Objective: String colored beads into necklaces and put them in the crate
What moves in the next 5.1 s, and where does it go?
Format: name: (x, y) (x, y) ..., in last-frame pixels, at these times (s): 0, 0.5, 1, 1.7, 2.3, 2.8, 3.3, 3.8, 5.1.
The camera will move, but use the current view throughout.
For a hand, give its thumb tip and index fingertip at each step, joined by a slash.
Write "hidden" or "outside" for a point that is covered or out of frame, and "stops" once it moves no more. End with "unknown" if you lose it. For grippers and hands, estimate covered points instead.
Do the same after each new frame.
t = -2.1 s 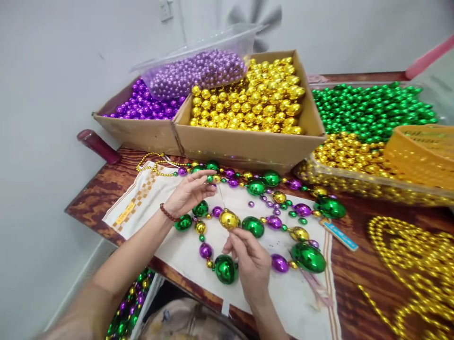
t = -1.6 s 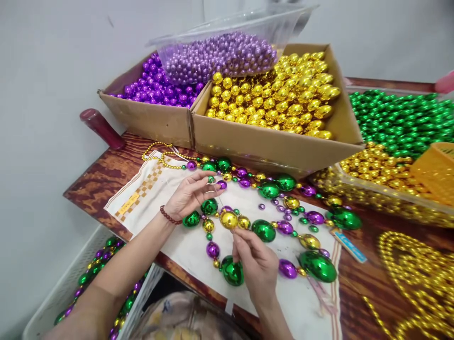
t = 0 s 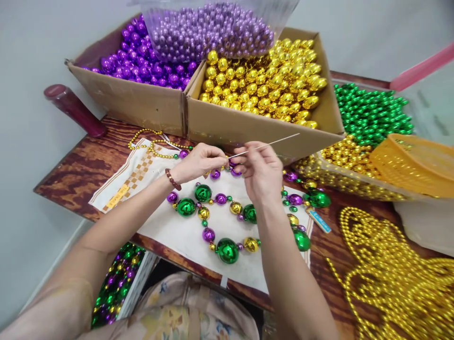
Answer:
large green, purple and gold bead necklace: (227, 219) (226, 217) (235, 222) (247, 224) (228, 218) (227, 218) (228, 222) (230, 220) (237, 240)
long beading needle: (266, 144) (295, 122) (314, 163) (319, 212) (323, 242) stops
short strand of small gold beads: (144, 134) (144, 134) (144, 134) (144, 134) (144, 134) (144, 134) (144, 134) (149, 134) (178, 160)
left hand: (227, 162)/(226, 169) (203, 172)/(203, 175) (216, 170)/(213, 174) (211, 170)/(208, 174) (192, 168)/(191, 172) (166, 181)/(164, 183) (173, 164)/(171, 165) (159, 147)/(159, 149) unknown
right hand: (252, 143)/(249, 148) (263, 139)/(261, 147) (291, 167)/(283, 171) unknown

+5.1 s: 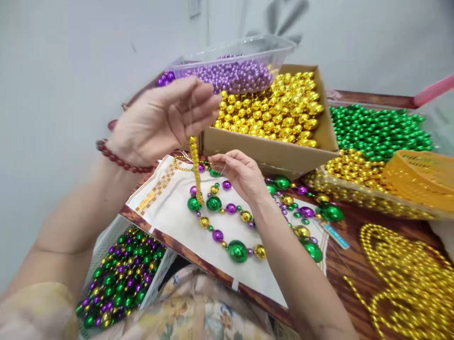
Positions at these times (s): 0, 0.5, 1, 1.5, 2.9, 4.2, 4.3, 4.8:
large green, purple and gold bead necklace: (238, 225) (239, 230) (228, 223) (230, 223) (235, 221) (235, 222) (235, 221) (248, 227)
short strand of small gold beads: (196, 170) (217, 177) (213, 177) (209, 195) (204, 197) (197, 199) (198, 198) (202, 199)
pink thread snips: (315, 272) (315, 272) (315, 272) (315, 272) (315, 272) (315, 272) (315, 272) (321, 280)
left hand: (187, 80)/(200, 81) (219, 105)/(218, 107) (189, 84)/(187, 86) (172, 124)/(169, 123) (201, 178)/(197, 182) (199, 187)/(197, 187) stops
right hand: (224, 156)/(225, 159) (214, 151)/(214, 156) (197, 149)/(197, 154) (197, 175)/(199, 178) (236, 178)/(233, 179) (345, 239)/(340, 243) (358, 249)/(352, 253) (309, 274)/(313, 278)

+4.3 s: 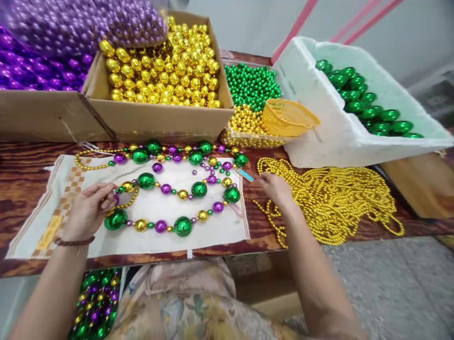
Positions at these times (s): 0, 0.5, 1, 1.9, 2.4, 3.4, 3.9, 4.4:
large green, purple and gold bead necklace: (172, 204) (184, 205) (171, 204) (164, 203) (166, 204) (166, 203) (170, 201) (175, 206)
pink thread snips: (238, 210) (244, 213) (211, 181) (123, 172) (123, 171) (125, 167) (174, 177) (172, 177)
left hand: (118, 188)/(117, 188) (116, 188)/(116, 192) (110, 193)/(111, 196) (114, 194)/(117, 200) (117, 196)/(118, 200) (118, 197)/(118, 202) (125, 186)/(126, 191) (109, 186)/(111, 193)
right hand: (258, 181)/(256, 185) (237, 211)/(240, 213) (213, 191)/(215, 193) (119, 176)/(128, 178) (122, 172)/(133, 177) (133, 168)/(137, 174) (179, 177)/(180, 175) (119, 183)/(121, 187)

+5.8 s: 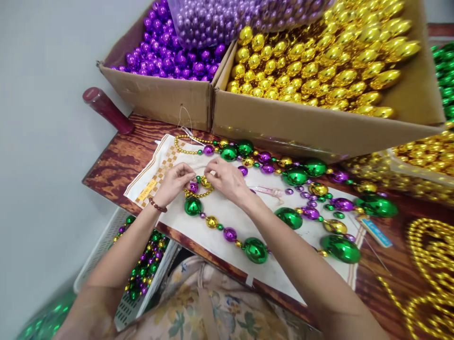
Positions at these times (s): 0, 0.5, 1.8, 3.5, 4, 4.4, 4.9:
left hand: (198, 174)/(192, 176) (206, 184)/(195, 181) (200, 173)/(193, 172) unknown

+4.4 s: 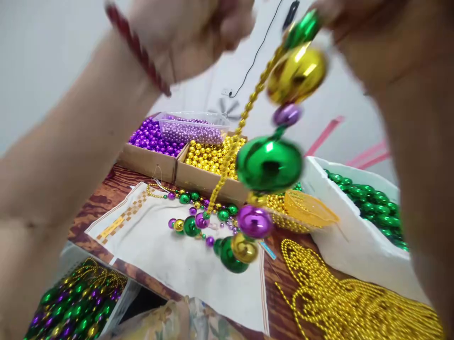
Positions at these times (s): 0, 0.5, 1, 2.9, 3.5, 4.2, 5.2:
large green, purple and gold bead necklace: (254, 208) (223, 248) (216, 258) (228, 174) (213, 218) (192, 233) (196, 235)
short strand of small gold beads: (241, 123) (205, 204) (193, 201) (300, 118) (254, 200) (212, 205) (221, 208)
left hand: (198, 23)/(243, 20) (235, 77)/(231, 84) (202, 135)/(203, 143) unknown

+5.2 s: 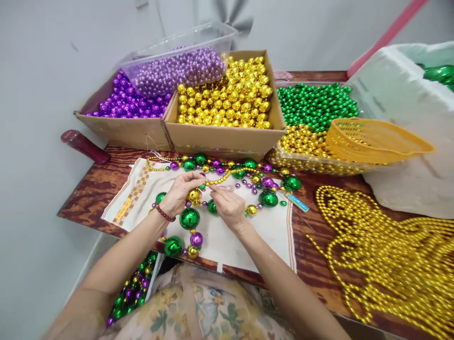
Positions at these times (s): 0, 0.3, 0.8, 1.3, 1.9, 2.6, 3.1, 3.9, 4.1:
short strand of small gold beads: (231, 173) (226, 171) (237, 164) (237, 167) (236, 165) (234, 165) (225, 170) (233, 166) (220, 171)
left hand: (211, 181)/(203, 182) (205, 179)/(197, 181) (208, 182)/(205, 184) (204, 178)/(202, 181) (208, 180)/(205, 179) (205, 176)/(199, 178) (205, 182)/(199, 181) (200, 177)/(197, 180) (197, 175)/(193, 177)
right hand: (213, 193)/(207, 195) (213, 199)/(211, 201) (204, 176)/(200, 181) (214, 179)/(214, 184) (211, 174)/(208, 177) (205, 180)/(205, 184) (209, 191)/(211, 198) (204, 177)/(201, 180) (222, 180)/(222, 183)

